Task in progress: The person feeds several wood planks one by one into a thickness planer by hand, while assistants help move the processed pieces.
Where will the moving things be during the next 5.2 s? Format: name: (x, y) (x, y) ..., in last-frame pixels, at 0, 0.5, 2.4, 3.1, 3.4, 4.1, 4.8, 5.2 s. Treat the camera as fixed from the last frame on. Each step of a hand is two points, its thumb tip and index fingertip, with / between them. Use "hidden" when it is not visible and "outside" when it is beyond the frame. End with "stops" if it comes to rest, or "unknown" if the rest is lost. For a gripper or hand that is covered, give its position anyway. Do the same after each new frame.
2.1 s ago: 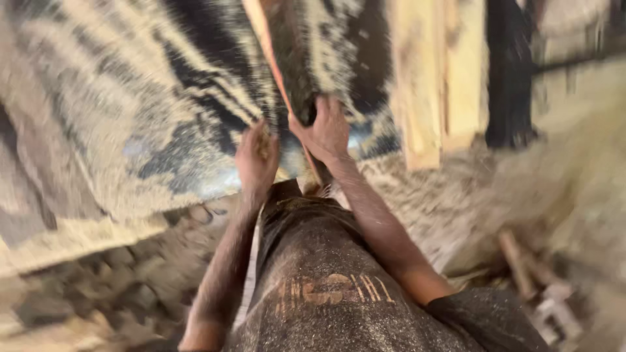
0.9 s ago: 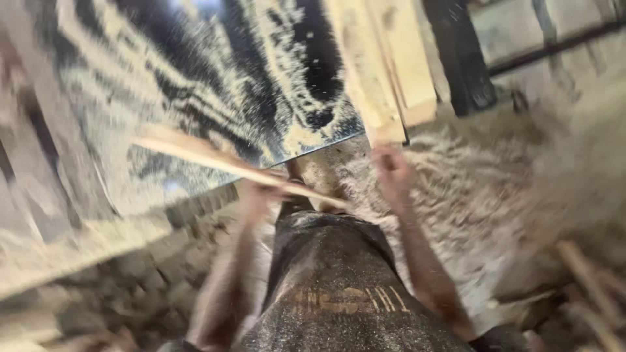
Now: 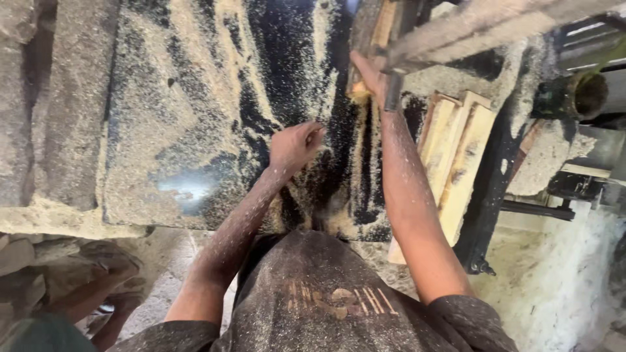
pale yellow plank: (433, 156) (433, 156) (433, 156) (430, 171) (420, 167) (476, 176) stops
bark-covered wood slab: (372, 44) (357, 86) hidden hidden hidden hidden hidden hidden
thick orange squared timber: hidden hidden hidden hidden hidden hidden (431, 72) (414, 61)
left hand: (322, 130)/(321, 130) (358, 112)/(333, 87) (383, 135)/(383, 111) (414, 182)/(408, 157) (415, 179)/(404, 153) (345, 171)/(339, 147) (384, 136)/(349, 105) (372, 60)/(359, 40)
right hand: (358, 55)/(368, 62) (343, 113)/(350, 123) (474, 351)/(475, 345) (443, 170)/(474, 165) (440, 166)/(473, 151) (391, 188)/(392, 179) (423, 128)/(415, 121) (408, 74)/(408, 69)

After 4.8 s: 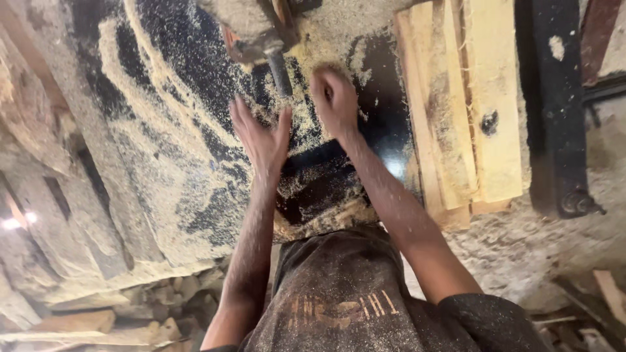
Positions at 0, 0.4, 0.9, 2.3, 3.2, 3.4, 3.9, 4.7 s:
thick orange squared timber: (279, 15) (285, 8) (273, 69) (153, 121) (76, 83) (76, 83) (76, 83) hidden
mottled pinkish plank: hidden hidden hidden (207, 23) (207, 23) (224, 17) outside (324, 114)
left hand: (285, 108)/(234, 97) (262, 31)/(240, 21) (286, 107)/(240, 72) (277, 190)/(245, 143) (251, 145)/(229, 135) (252, 144)/(234, 136) (263, 158)/(244, 147) (290, 171)/(291, 159)
right hand: (313, 77)/(311, 73) (289, 25)/(298, 17) (286, 109)/(291, 97) (266, 92)/(264, 71) (331, 108)/(331, 106) (321, 100)/(325, 94) (286, 39)/(314, 18) (354, 179)/(346, 172)

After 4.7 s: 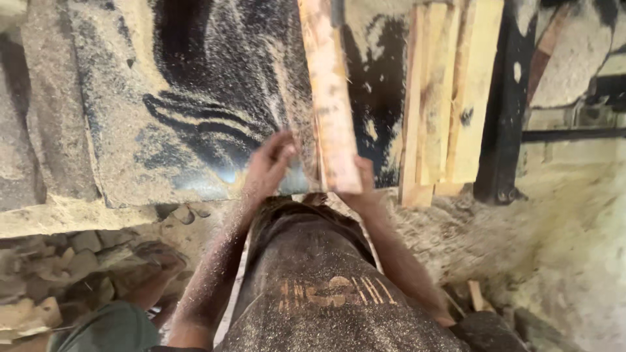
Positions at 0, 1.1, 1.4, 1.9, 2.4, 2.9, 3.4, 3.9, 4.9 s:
thick orange squared timber: hidden hidden hidden hidden hidden outside outside (263, 60) outside
mottled pinkish plank: (331, 98) (407, 89) (395, 83) (433, 108) stops
orange plank with pale edge: hidden hidden hidden hidden hidden hidden hidden (297, 75) (425, 101)
left hand: (285, 146)/(283, 135) (185, 185)/(192, 174) outside (267, 138)/(249, 111) (285, 111)/(260, 85) outside (311, 44)/outside (295, 169)/(265, 113) (242, 86)/(220, 68)
right hand: (343, 167)/(331, 160) (381, 133)/(400, 111) (368, 130)/(384, 110) (322, 122)/(326, 112) (332, 86)/(334, 78) outside (302, 36)/(306, 34) (329, 123)/(343, 98) (430, 121)/(461, 105)

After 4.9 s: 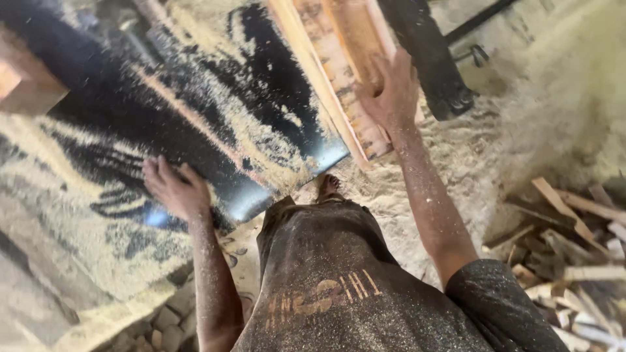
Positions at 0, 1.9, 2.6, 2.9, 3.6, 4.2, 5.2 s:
orange plank with pale edge: (364, 54) (354, 22) stops
rough bark-covered log: hidden outside (163, 70) (174, 113) (65, 159) outside outside
left hand: (177, 161)/(153, 158) outside (198, 101)/(137, 95) (221, 150)/(157, 143) (161, 202)/(105, 199) (26, 117)/outside (188, 124)/(156, 113)
right hand: (355, 87)/(374, 53) (156, 11)/(164, 20) (193, 114)/(196, 84) (211, 162)/(209, 129) (146, 205)/(131, 144) (227, 137)/(220, 130) (219, 77)/(221, 73)

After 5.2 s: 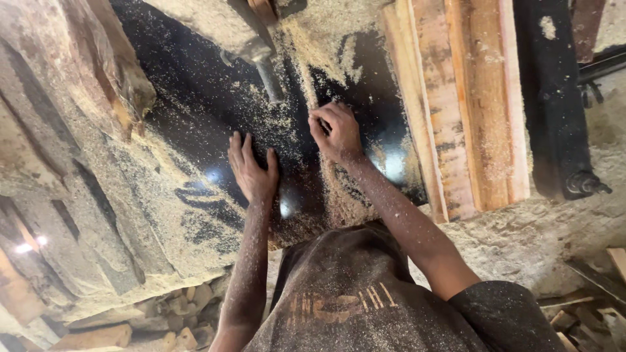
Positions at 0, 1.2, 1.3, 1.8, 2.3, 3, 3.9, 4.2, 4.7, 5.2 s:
thick orange squared timber: (262, 12) (250, 143) (241, 154) (153, 85) (175, 55) (175, 55) hidden hidden hidden hidden
dusty orange plank: hidden (284, 128) (291, 130) (315, 98) (441, 72) (433, 105) stops
plank with ragged pale edge: hidden hidden hidden hidden hidden outside (304, 127) (315, 157) (324, 155) (460, 77)
left hand: (269, 147)/(244, 133) (304, 197)/(248, 176) (307, 209)/(254, 186) (184, 96)/(132, 97) (273, 142)/(251, 132) (274, 139)/(260, 128) (300, 185)/(294, 171) (335, 212)/(322, 194) (205, 245)/(203, 228) (281, 53)/(226, 45)
right hand: (310, 118)/(311, 111) (294, 190)/(298, 159) (308, 171)/(318, 145) (329, 160)/(347, 122) (423, 122)/(449, 88) (256, 22)/outside (317, 174)/(325, 163) (338, 181)/(347, 161) (326, 207)/(342, 169) (432, 115)/(482, 53)

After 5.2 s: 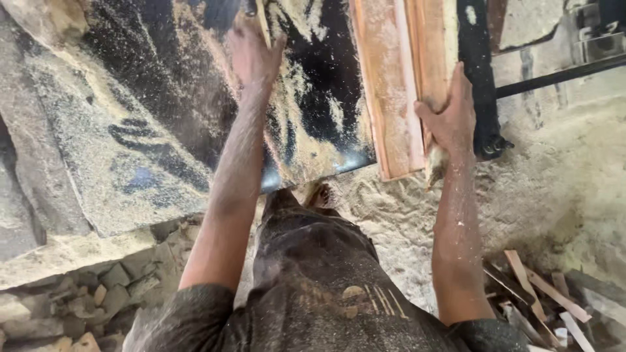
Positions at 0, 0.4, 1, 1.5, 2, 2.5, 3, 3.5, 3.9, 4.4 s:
thick orange squared timber: hidden hidden hidden outside (284, 44) (248, 88) outside stops
plank with ragged pale edge: (438, 78) (455, 91) (455, 91) (455, 91) (455, 91) (455, 91) (455, 91) (443, 75) (451, 61) (491, 83)
thin yellowish wood strip: (263, 22) (284, 149) hidden hidden hidden hidden hidden hidden hidden hidden
pink-white plank: hidden hidden hidden hidden hidden (298, 81) (393, 51) (420, 68) (448, 70) (448, 70)
left hand: (280, 27)/(226, 2) (236, 170)/(234, 157) (176, 134)/(164, 112) (292, 14)/(274, 21) (280, 69)/(244, 42) (268, 151)/(234, 125) (159, 52)/(117, 44) (395, 103)/(371, 72) (377, 99)/(362, 73) (258, 36)/(248, 32)
right hand: (412, 107)/(457, 61) (402, 84)/(411, 70) (301, 117)/(307, 105) (277, 32)/(277, 32) (265, 94)/(272, 76) (298, 145)/(317, 108) (356, 125)/(386, 88) (439, 37)/(464, 15) (433, 41)/(470, 14) (309, 3)/(300, 3)

